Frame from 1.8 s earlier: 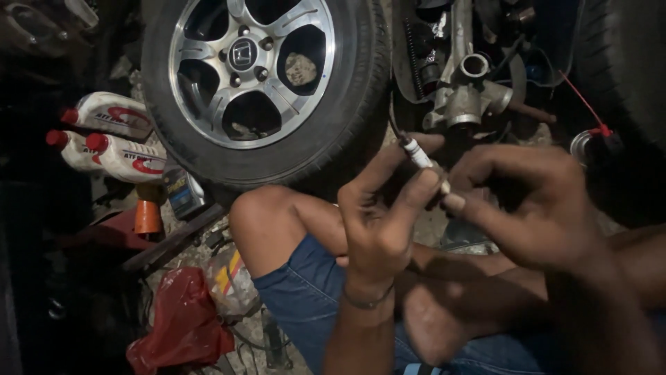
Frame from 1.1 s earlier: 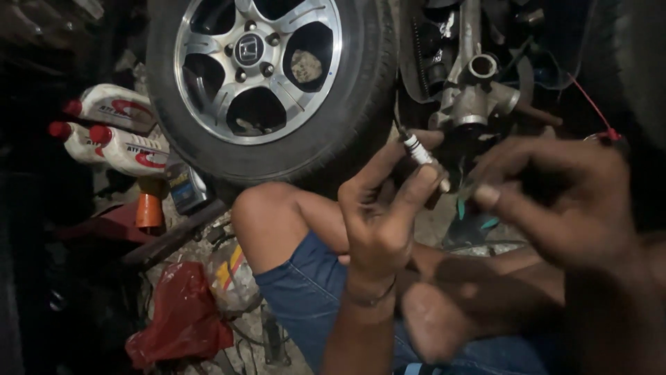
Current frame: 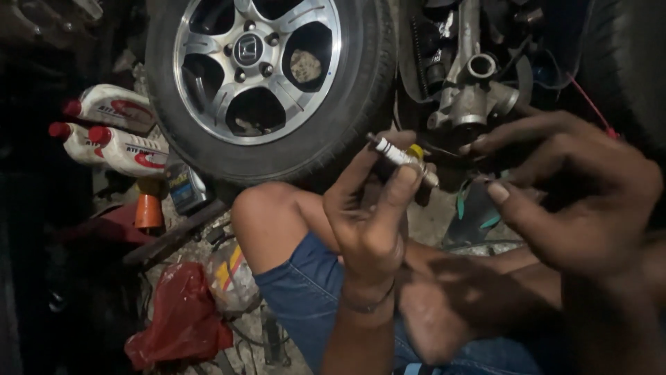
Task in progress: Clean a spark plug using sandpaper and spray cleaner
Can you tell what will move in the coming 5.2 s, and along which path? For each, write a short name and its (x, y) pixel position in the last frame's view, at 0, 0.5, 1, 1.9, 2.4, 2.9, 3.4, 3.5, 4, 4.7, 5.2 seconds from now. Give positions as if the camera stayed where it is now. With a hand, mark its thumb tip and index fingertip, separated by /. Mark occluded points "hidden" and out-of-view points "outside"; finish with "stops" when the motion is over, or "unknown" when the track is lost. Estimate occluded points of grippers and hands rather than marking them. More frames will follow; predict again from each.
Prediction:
white spark plug: (404, 160) (407, 169) (412, 178) (425, 181) (432, 174) (430, 174) (431, 176) (433, 176) (436, 179) (429, 178) (427, 178)
small piece of sandpaper: (481, 172) (459, 176) (465, 172) (473, 178) (473, 162) (473, 163) (472, 164) (474, 165) (476, 161) (477, 168) (486, 171)
left hand: (410, 175)/(401, 138) (419, 187)/(403, 152) (425, 194)/(400, 166) (441, 198)/(418, 166) (448, 188)/(434, 164) (443, 186)/(430, 164) (445, 187)/(433, 164) (447, 188)/(432, 166) (446, 191)/(434, 168) (443, 190)/(426, 167) (438, 189)/(420, 164)
right hand: (495, 195)/(524, 194) (456, 186)/(473, 169) (466, 201)/(475, 183) (484, 182)/(486, 180) (477, 176)/(476, 162) (475, 174)/(472, 167) (478, 177)/(473, 166) (480, 178)/(477, 169) (480, 174)/(475, 168) (481, 181)/(477, 177) (490, 180)/(490, 180)

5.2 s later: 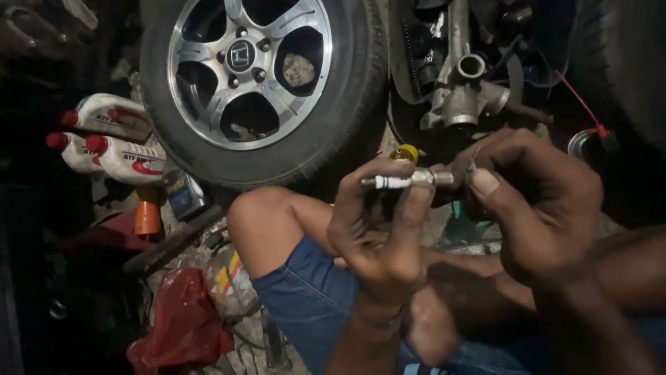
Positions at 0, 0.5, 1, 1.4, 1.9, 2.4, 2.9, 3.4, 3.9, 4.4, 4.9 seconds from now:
small piece of sandpaper: (469, 172) (459, 167) (455, 169) (454, 168) (476, 170) (464, 166) (461, 165) (458, 168) stops
left hand: (420, 192)/(402, 167) (425, 190)/(409, 166) (420, 188)/(405, 164) (413, 185)/(401, 162) (409, 195)/(389, 158) (427, 193)/(413, 168) (424, 192)/(411, 165) (418, 188)/(407, 164) stops
right hand: (474, 181)/(474, 181) (465, 181)/(459, 170) (458, 183)/(455, 178) (459, 183)/(461, 182) (482, 181)/(482, 181) (469, 178)/(469, 173) (466, 175)/(467, 172) (460, 177)/(462, 174) (458, 179)/(458, 174) (461, 181)/(464, 178) (460, 179)/(459, 172)

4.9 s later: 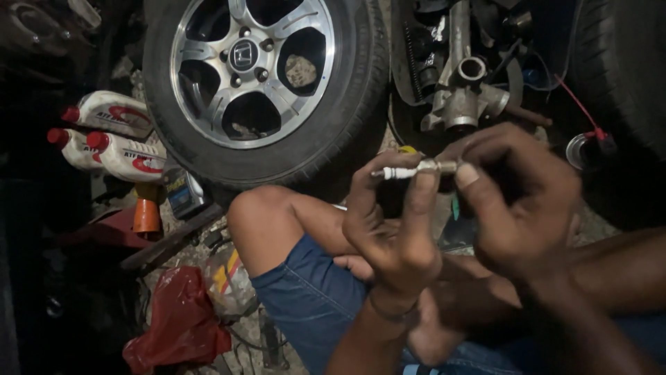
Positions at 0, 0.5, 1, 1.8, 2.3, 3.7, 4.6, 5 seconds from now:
white spark plug: (415, 171) (412, 173) (417, 175) (418, 171) (416, 174) (423, 179) (428, 181) (429, 176)
small piece of sandpaper: (460, 164) (467, 165) (462, 166) (465, 166) (462, 161) (478, 156) (462, 159) (463, 153)
left hand: (423, 183)/(412, 157) (420, 188)/(409, 162) (426, 188)/(413, 161) (425, 183)/(413, 159) (425, 184)/(415, 162) (437, 190)/(418, 169) (438, 192)/(441, 164) (440, 186)/(441, 158)
right hand: (465, 177)/(465, 169) (473, 179)/(469, 175) (470, 180)/(466, 173) (470, 178)/(468, 178) (469, 173)/(466, 166) (485, 169)/(483, 165) (469, 178)/(476, 157) (470, 174)/(479, 147)

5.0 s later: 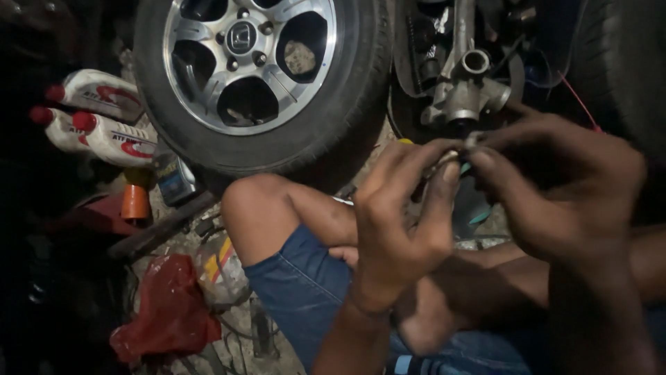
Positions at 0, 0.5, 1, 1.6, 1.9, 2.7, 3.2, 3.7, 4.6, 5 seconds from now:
white spark plug: (441, 164) (378, 136) (392, 158) hidden hidden hidden hidden hidden hidden hidden
white spark plug: hidden hidden hidden hidden hidden (397, 160) (399, 159) (396, 163) (403, 146) (403, 138)
small piece of sandpaper: (472, 143) (470, 133) (416, 168) (412, 173) (411, 170) hidden hidden hidden (421, 141) (433, 128)
left hand: (452, 174)/(454, 145) (390, 136)/(390, 120) (388, 163)/(392, 156) (397, 164)/(393, 154) (398, 158)/(392, 154) (398, 162)/(394, 157) (400, 161)/(398, 156) (389, 164)/(389, 163) (398, 151)/(397, 133) (410, 144)/(408, 126)
right hand: (478, 164)/(489, 137) (476, 144)/(481, 132) (425, 171)/(424, 167) (417, 174)/(420, 170) (415, 169)/(417, 166) (416, 153)/(417, 142) (409, 167)/(421, 169) (414, 161)/(430, 169) (413, 148)/(407, 134) (438, 136)/(433, 115)

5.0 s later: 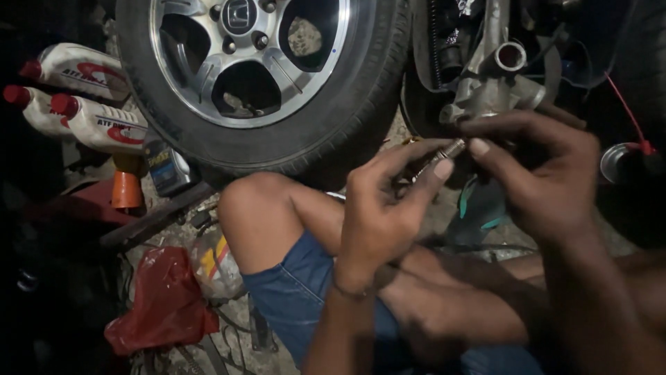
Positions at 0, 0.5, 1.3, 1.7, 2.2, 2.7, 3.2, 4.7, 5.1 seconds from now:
white spark plug: (437, 160) (439, 167) (429, 167) (406, 161) (410, 165) (409, 172) (413, 178) (423, 182) (419, 183)
small piece of sandpaper: (469, 140) (486, 138) (460, 143) (458, 133) (478, 176) (471, 176) (479, 142) (468, 148) (460, 145)
left hand: (447, 170)/(444, 144) (443, 183)/(445, 154) (439, 174)/(439, 153) (415, 166)/(420, 144) (414, 171)/(419, 146) (403, 173)/(416, 164) (417, 181)/(422, 162) (438, 192)/(435, 163) (440, 189)/(435, 160)
right hand: (475, 150)/(471, 125) (495, 164)/(500, 103) (473, 169)/(468, 144) (489, 167)/(486, 139) (486, 173)/(503, 149) (487, 195)/(473, 136) (493, 170)/(472, 162) (484, 180)/(480, 157) (484, 175)/(476, 164)

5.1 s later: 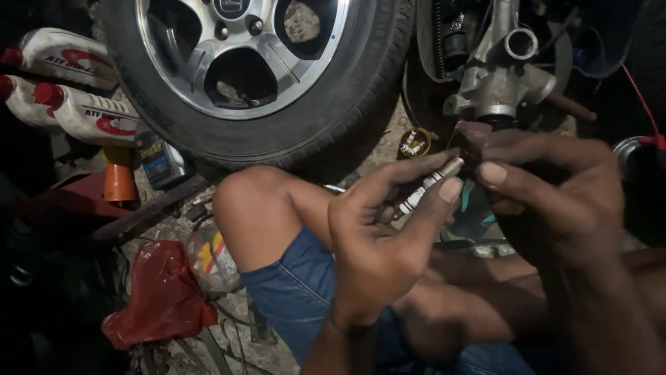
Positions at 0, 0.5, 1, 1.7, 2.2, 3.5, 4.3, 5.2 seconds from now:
white spark plug: (428, 186) (425, 178) (418, 182) (425, 188) (424, 189) (420, 197) (417, 197) (418, 189)
small piece of sandpaper: (471, 141) (467, 141) (468, 151) (469, 151) (467, 148) (461, 165) (465, 174) (479, 174)
left hand: (452, 194)/(446, 160) (445, 183)/(448, 158) (445, 177)/(443, 163) (452, 184)/(449, 171) (449, 182)/(447, 174) (445, 189)/(445, 181) (449, 202)/(446, 187) (440, 199)/(437, 161)
right hand: (497, 174)/(488, 161) (482, 161)/(486, 139) (486, 171)/(489, 151) (482, 168)/(538, 151) (480, 166)/(535, 152) (478, 182)/(474, 142) (471, 196)/(459, 204) (493, 195)/(483, 203)

